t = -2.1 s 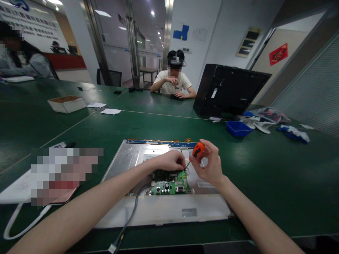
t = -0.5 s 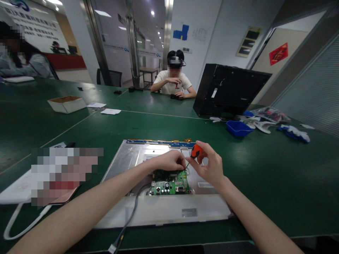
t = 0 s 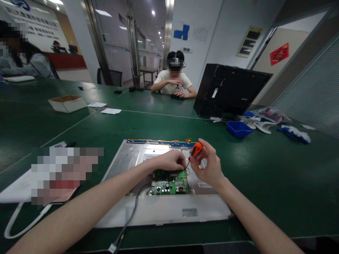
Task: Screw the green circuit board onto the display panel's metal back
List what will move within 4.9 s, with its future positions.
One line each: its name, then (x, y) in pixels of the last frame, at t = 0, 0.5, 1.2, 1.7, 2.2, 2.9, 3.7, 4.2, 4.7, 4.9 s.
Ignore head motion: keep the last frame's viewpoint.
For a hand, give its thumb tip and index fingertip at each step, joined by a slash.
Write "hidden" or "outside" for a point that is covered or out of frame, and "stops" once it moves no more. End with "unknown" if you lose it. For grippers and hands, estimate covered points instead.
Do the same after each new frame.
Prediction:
right hand: (192, 158)/(198, 140) (191, 157)/(199, 143) (193, 157)/(202, 142) (196, 154)/(199, 138) (194, 155)/(198, 141) (194, 155)/(198, 143) (193, 156)/(203, 143) (198, 155)/(202, 140) (194, 156)/(204, 143) (197, 155)/(202, 142)

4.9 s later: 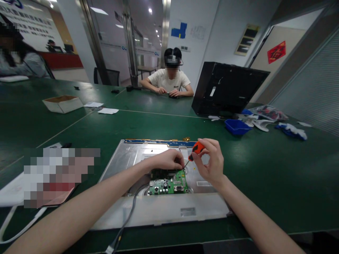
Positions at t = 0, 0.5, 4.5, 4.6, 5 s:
orange and black screwdriver: (196, 150) (195, 152) (230, 151) (217, 146) (200, 140)
right hand: (195, 154)/(199, 141) (191, 155)/(196, 143) (229, 132)/(217, 142) (211, 124)/(208, 136) (203, 127)/(203, 136)

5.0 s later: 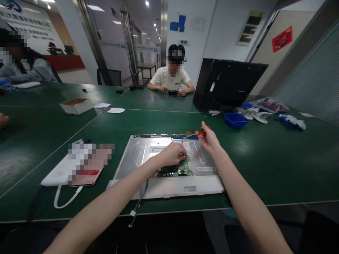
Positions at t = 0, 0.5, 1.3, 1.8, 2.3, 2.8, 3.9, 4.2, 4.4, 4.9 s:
orange and black screwdriver: (199, 133) (209, 127) (194, 137) (193, 136) (194, 137) (194, 137) (190, 136) stops
right hand: (201, 121)/(202, 129) (205, 126)/(216, 119) (190, 139)/(194, 123) (188, 140)/(193, 126) (188, 139)/(192, 128) (189, 138)/(193, 128) (194, 136)/(190, 125) (189, 137)/(191, 126) (192, 136)/(190, 125) (192, 136)/(191, 126)

